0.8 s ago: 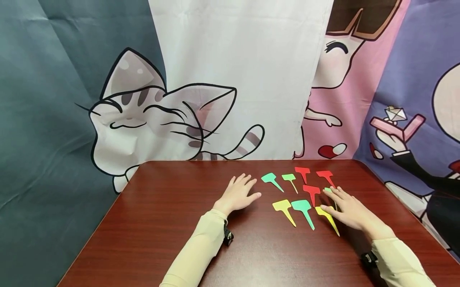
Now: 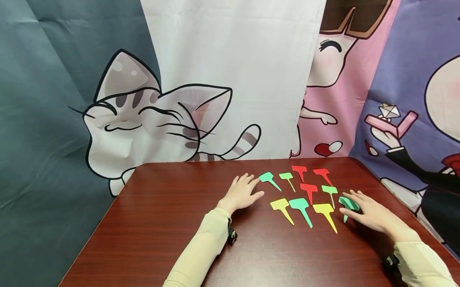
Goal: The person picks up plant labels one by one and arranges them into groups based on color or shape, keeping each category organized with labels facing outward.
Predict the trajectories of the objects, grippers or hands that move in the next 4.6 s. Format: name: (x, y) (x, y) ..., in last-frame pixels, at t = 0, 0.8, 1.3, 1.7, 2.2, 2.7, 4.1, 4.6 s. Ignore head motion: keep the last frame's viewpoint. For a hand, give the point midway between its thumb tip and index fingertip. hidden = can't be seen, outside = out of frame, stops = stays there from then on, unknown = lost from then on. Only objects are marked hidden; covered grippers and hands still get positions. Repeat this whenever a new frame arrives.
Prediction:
right hand: (344, 204) (363, 211) stops

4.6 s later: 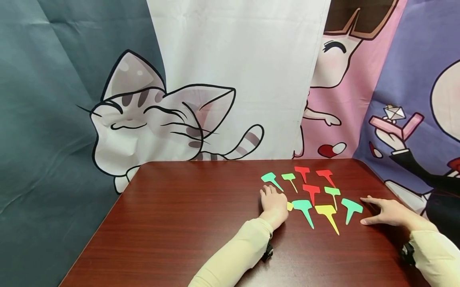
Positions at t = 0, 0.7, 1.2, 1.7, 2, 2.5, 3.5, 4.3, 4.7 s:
yellow T-shaped plant label: (289, 207) (285, 207) (284, 207) (283, 206) (283, 207) (281, 207) (256, 194) (232, 188) (223, 186)
left hand: (283, 205) (280, 210) (280, 211) (278, 214) (278, 215) (276, 215) (250, 201) (229, 195) (218, 194)

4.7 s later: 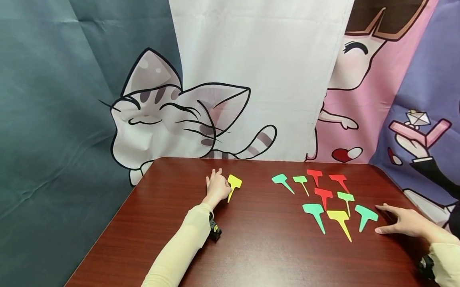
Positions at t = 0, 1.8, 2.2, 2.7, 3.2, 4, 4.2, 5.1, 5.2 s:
yellow T-shaped plant label: (234, 185) (203, 181) (198, 180) (195, 180) (192, 181) stops
left hand: (229, 192) (197, 187) (192, 186) (189, 184) (185, 184) (182, 187) stops

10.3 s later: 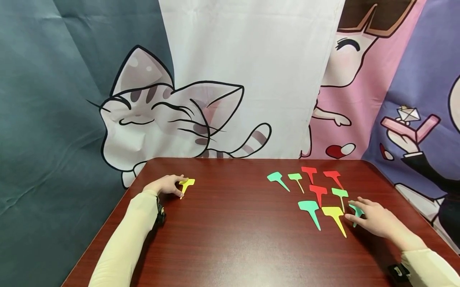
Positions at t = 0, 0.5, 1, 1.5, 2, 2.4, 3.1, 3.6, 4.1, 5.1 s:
right hand: (348, 212) (342, 218) (341, 224) (342, 226) (342, 226) (341, 226) (345, 225) (344, 225) (344, 226) (345, 230)

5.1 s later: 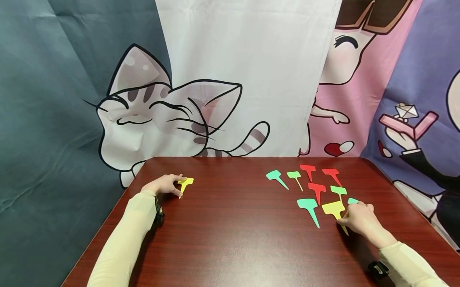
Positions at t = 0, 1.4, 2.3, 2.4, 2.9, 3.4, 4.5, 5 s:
yellow T-shaped plant label: (336, 213) (339, 209) (325, 202) (322, 201) (310, 195) (299, 191) (265, 185) (253, 184)
right hand: (344, 227) (347, 217) (331, 211) (328, 209) (317, 204) (304, 199) (269, 192) (258, 192)

